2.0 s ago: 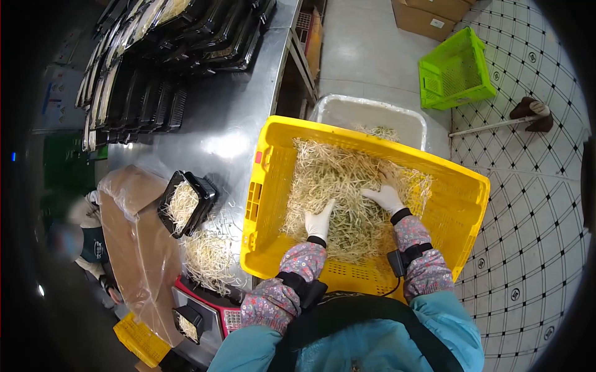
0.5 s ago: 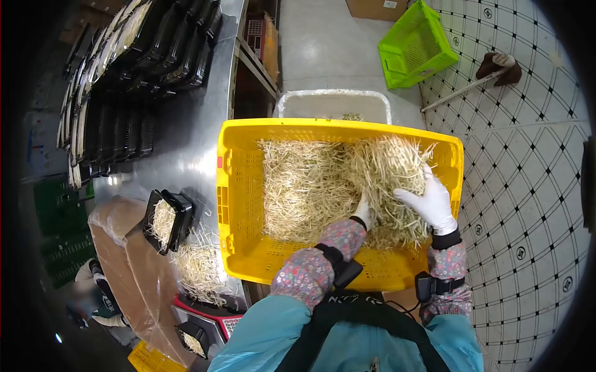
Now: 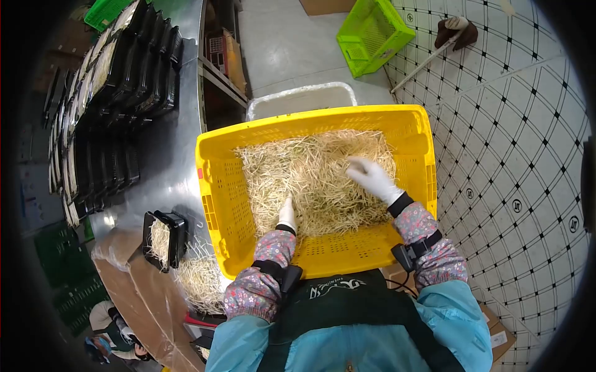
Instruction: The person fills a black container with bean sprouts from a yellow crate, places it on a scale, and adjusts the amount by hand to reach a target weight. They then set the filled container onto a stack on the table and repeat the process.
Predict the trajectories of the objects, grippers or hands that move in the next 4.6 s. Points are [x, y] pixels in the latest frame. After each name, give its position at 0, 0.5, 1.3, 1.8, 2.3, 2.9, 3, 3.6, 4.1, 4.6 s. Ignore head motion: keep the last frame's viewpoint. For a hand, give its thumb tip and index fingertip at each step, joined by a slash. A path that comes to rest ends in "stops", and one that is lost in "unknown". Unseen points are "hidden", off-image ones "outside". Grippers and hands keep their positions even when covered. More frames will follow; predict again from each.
handful of bean sprouts: hidden hidden hidden [291, 214] [294, 206] [294, 206] [294, 206] [299, 194] [292, 202] [296, 204]
left hand: [288, 192]/[291, 197] [318, 181]/[318, 184] [296, 185]/[299, 186] [269, 218]/[281, 211] [284, 214]/[270, 180] [291, 238]/[278, 196] [289, 241]/[280, 201] [277, 230]/[269, 216] [277, 233]/[268, 192] [282, 212]/[278, 186]
right hand: [348, 173]/[349, 159] [321, 192]/[327, 172] [305, 188]/[317, 162] [276, 202]/[273, 180] [304, 195]/[299, 167] [306, 219]/[295, 185] [318, 230]/[301, 196] [322, 194]/[316, 172] [303, 199]/[298, 160] [309, 205]/[306, 186]

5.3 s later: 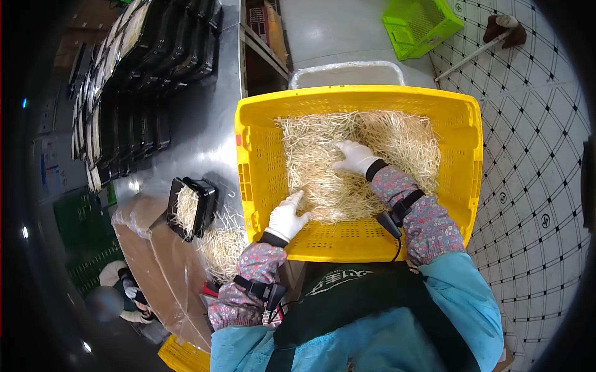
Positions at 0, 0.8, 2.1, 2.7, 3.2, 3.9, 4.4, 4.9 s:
handful of bean sprouts: [331, 179] [331, 179] [339, 181] [191, 313] [218, 335] [214, 330] [216, 328] [217, 337]
small pinch of bean sprouts: hidden hidden hidden hidden hidden hidden [205, 318] [189, 319]
left hand: [309, 216]/[300, 190] [287, 259]/[281, 244] [272, 290]/[265, 280] [225, 358]/[217, 356] [219, 346]/[210, 344] [221, 338]/[210, 336] [218, 335]/[210, 332] [215, 355]/[207, 350]
right hand: [334, 167]/[338, 143] [322, 194]/[319, 153] [322, 185]/[317, 170] [205, 332]/[182, 320] [228, 341]/[207, 337] [228, 340]/[214, 337] [211, 319]/[210, 316] [192, 319]/[190, 314]

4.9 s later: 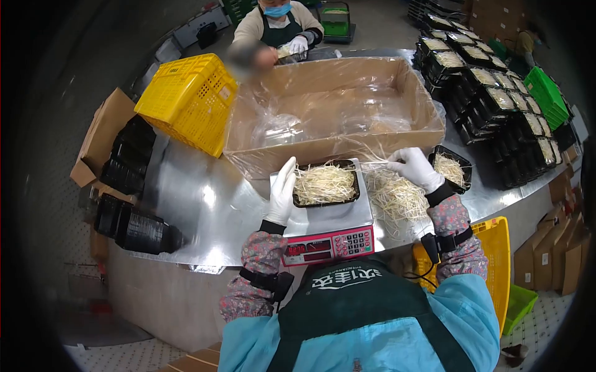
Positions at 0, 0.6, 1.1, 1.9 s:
small pinch of bean sprouts: [378, 158] [389, 169] hidden hidden
left hand: [293, 174]/[292, 159] [299, 174]/[288, 162] [315, 184]/[311, 168] [294, 195]/[277, 178]
right hand: [389, 167]/[391, 165] [394, 173]/[395, 173] [343, 189]/[347, 159] [397, 182]/[401, 171]

